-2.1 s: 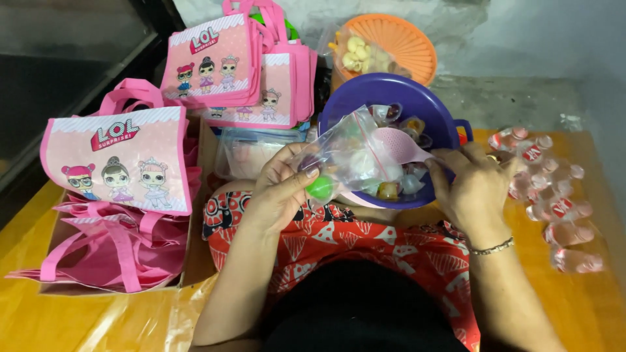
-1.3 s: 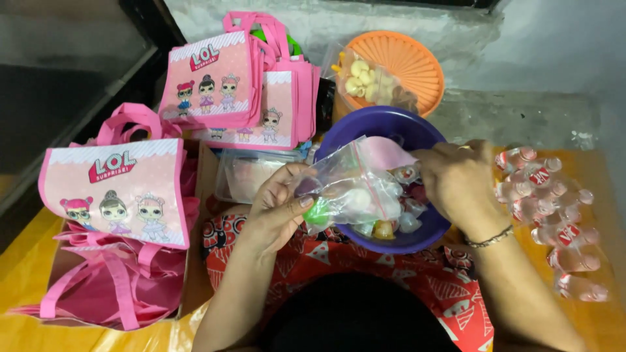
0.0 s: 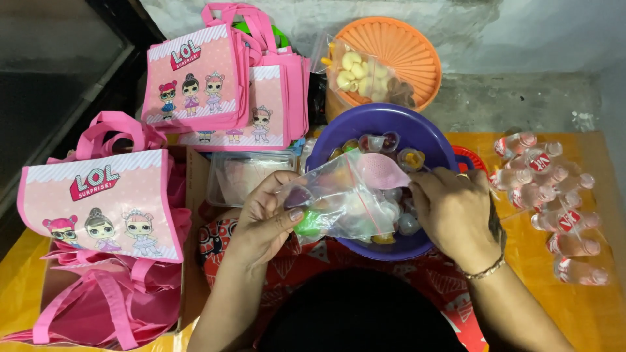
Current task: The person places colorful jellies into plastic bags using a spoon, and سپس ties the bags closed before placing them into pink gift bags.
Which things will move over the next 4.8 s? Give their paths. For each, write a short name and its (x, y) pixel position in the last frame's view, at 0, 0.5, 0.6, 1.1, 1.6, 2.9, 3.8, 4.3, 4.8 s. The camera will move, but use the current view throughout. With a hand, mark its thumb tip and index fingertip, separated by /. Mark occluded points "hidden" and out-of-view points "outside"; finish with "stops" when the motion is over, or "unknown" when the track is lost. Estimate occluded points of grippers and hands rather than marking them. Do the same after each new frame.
pink plastic spoon: (389, 173) (448, 181) (438, 191) (378, 169) (387, 156) (440, 245) (443, 189) (389, 189) (378, 183)
clear zip bag with green and purple jellies: (335, 199) (330, 200) (332, 200) (329, 204) (325, 205) (388, 247) (307, 208) (302, 183) (314, 186)
left hand: (300, 216)/(301, 181) (297, 216)/(298, 181) (297, 215)/(298, 180) (300, 215)/(301, 180) (299, 216)/(300, 181) (356, 272)/(366, 230) (269, 224)/(277, 188) (269, 207)/(265, 173) (282, 215)/(283, 177)
right hand: (418, 184)/(415, 174) (493, 210)/(494, 197) (478, 219)/(482, 206) (408, 186)/(406, 180) (419, 173)/(413, 166) (429, 256)/(431, 237) (475, 222)/(476, 205) (421, 204)/(420, 193) (405, 197)/(404, 183)

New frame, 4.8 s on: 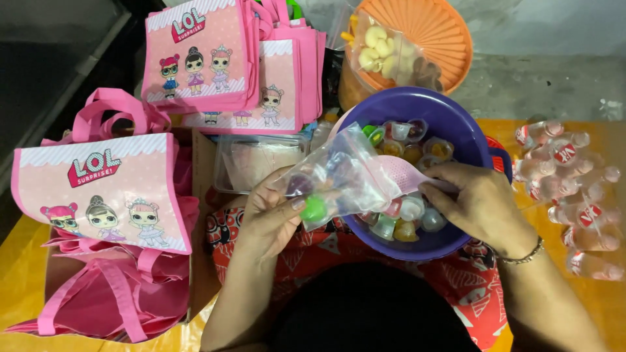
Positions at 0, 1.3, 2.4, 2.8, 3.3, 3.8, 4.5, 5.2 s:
pink plastic spoon: (403, 175) (417, 178) (488, 189) (488, 177) (408, 199) (452, 238) stops
clear zip bag with green and purple jellies: (337, 178) (333, 180) (389, 200) (379, 198) (377, 198) (409, 211) (395, 193) (388, 190)
white jelly cup: hidden hidden (447, 176) (455, 166) hidden hidden hidden hidden
left hand: (303, 208)/(304, 168) (293, 200)/(301, 165) (349, 213)/(353, 183) (344, 211)/(346, 180) (342, 198)/(342, 169) (375, 221)/(370, 187) (373, 207)/(361, 178) (373, 212)/(361, 179)
right hand: (431, 190)/(430, 175) (443, 190)/(434, 178) (507, 191)/(495, 180) (521, 184)/(504, 169) (426, 199)/(421, 194) (484, 194)/(455, 192) (441, 197)/(456, 198) (437, 182)/(437, 175)

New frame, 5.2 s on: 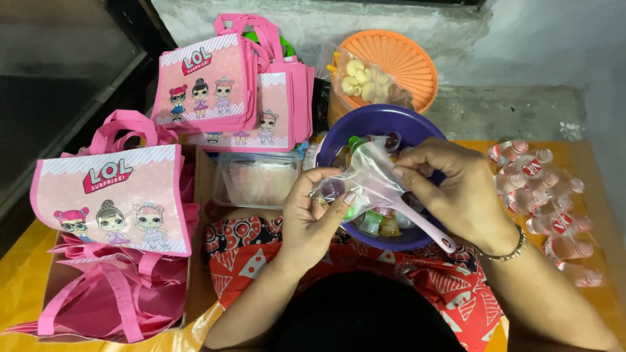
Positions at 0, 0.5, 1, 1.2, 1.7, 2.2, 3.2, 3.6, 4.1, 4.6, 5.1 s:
pink plastic spoon: (401, 206) (401, 206) (401, 206) (401, 206) (401, 206) (401, 206) (401, 206) (401, 206) (401, 206) (389, 193) (424, 175)
clear zip bag with green and purple jellies: (362, 184) (370, 182) (369, 183) (371, 174) (371, 174) (385, 175) (386, 189) (383, 180) (361, 172) (339, 176) (333, 173)
left hand: (350, 203)/(340, 175) (350, 204)/(344, 177) (377, 200)/(360, 210) (377, 182)/(369, 194) (374, 176)/(376, 185) (381, 186)/(378, 191) (383, 211)/(361, 175) (385, 199)/(359, 172) (351, 191)/(336, 163) (339, 193)/(318, 168) (331, 192)/(309, 166)
right hand: (402, 176)/(401, 170) (406, 181)/(409, 176) (394, 190)/(411, 195) (386, 189)/(394, 203) (388, 186)/(384, 184) (404, 170)/(393, 158) (397, 186)/(389, 162) (408, 179)/(404, 172) (423, 167)/(412, 165) (405, 222)/(409, 204) (457, 201)/(452, 189)

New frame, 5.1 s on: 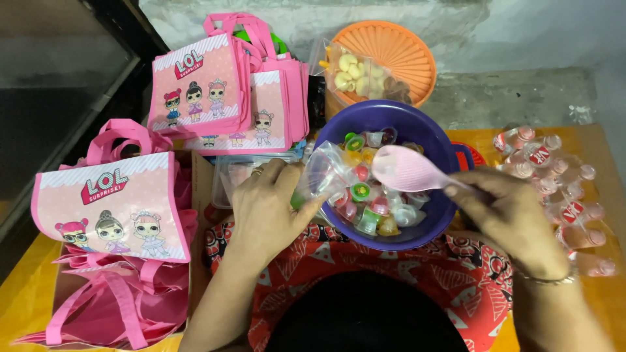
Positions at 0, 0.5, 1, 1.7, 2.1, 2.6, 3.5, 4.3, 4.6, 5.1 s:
pink plastic spoon: (419, 172) (455, 182) (438, 184) (414, 167) (361, 179) (361, 187) (397, 195) (433, 194) (436, 195) (431, 206)
clear zip bag with green and purple jellies: (324, 174) (356, 186) (365, 194) (350, 143) (321, 162) (310, 181) (319, 186) (364, 208) (362, 215) (368, 230)
white jelly cup: hidden hidden hidden hidden hidden hidden (369, 198) (399, 207) (404, 210) (408, 225)
left hand: (322, 194)/(298, 168) (351, 210)/(331, 181) (367, 216)/(347, 185) (356, 175)/(335, 153) (330, 191)/(313, 167) (322, 206)/(303, 187) (318, 214)/(297, 198) (360, 238)/(337, 215) (354, 243)/(353, 195) (369, 250)/(371, 191)
right hand: (455, 196)/(449, 184) (506, 203)/(499, 184) (487, 198)/(472, 180) (462, 190)/(449, 174) (396, 195)/(383, 176) (400, 200)/(387, 179) (436, 208)/(425, 195) (481, 199)/(461, 187) (486, 195)/(468, 185) (484, 203)/(460, 194)

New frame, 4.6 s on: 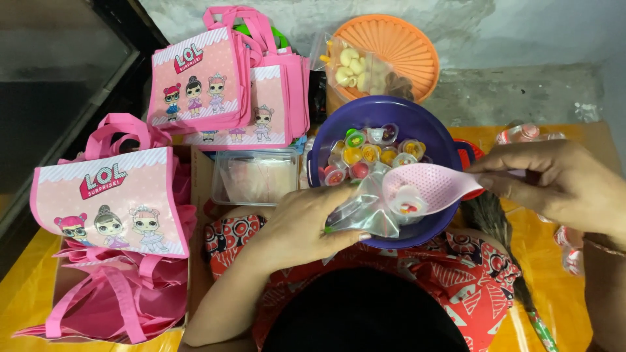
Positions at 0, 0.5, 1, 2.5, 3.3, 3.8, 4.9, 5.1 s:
pink plastic spoon: (440, 188) (436, 199) (431, 202) (441, 198) (433, 175) (480, 152) (405, 165) (398, 166)
clear zip bag with green and purple jellies: (364, 208) (370, 224) (384, 215) (379, 205) (396, 192) (393, 194) (396, 200) (394, 200)
white jelly cup: (407, 203) (411, 218) (416, 210) hidden hidden hidden hidden hidden
left hand: (355, 237)/(355, 189) (371, 244)/(374, 184) (401, 228)/(375, 209) (386, 227)/(377, 188) (410, 190)/(414, 165) (408, 186)/(412, 183) (394, 195)/(400, 178) (388, 192)/(392, 166)
right hand: (492, 188)/(474, 178) (491, 196)/(466, 187) (479, 195)/(464, 188) (503, 200)/(479, 185) (497, 217)/(480, 188) (467, 202)/(476, 162) (434, 192)/(425, 156) (430, 180)/(420, 162)

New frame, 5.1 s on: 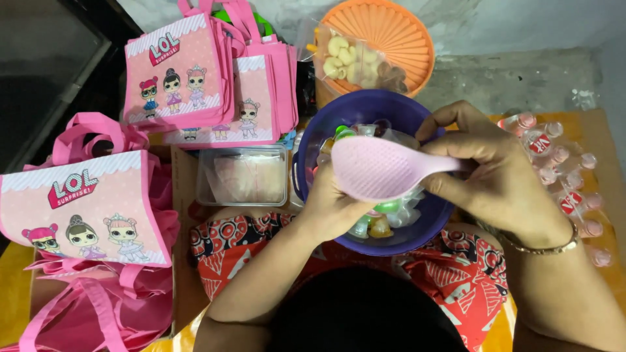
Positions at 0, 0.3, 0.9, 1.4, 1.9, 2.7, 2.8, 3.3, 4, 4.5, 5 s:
pink plastic spoon: (391, 168) (398, 132) (418, 123) (387, 155) (386, 154) (414, 179) (402, 192) (393, 208) (382, 157) (399, 166) (390, 149)
clear zip bag with green and purple jellies: (386, 204) (387, 185) (389, 186) (385, 206) (384, 210) (378, 214) (370, 222) (366, 222) (330, 197) (283, 195) (272, 201)
white jelly cup: hidden (389, 168) (393, 165) (384, 188) (378, 193) (372, 202) (370, 211) (348, 204) (317, 194) (268, 196) (259, 203)
left hand: (381, 196)/(385, 168) (390, 189)/(389, 151) (384, 199)/(379, 195) (389, 215)/(393, 183) (382, 205)/(388, 177) (369, 236)/(378, 188) (365, 236)/(373, 194) (358, 234)/(371, 196) (324, 217)/(328, 172) (283, 220)/(278, 177) (273, 228)/(267, 186)
right hand: (425, 183)/(415, 165) (414, 165)/(409, 159) (420, 160)/(421, 166) (412, 195)/(406, 188) (414, 180)/(412, 175) (430, 205)/(426, 192) (425, 216)/(423, 202) (425, 225)/(420, 212) (407, 190)/(403, 160) (438, 188)/(434, 174) (426, 164)/(421, 150)

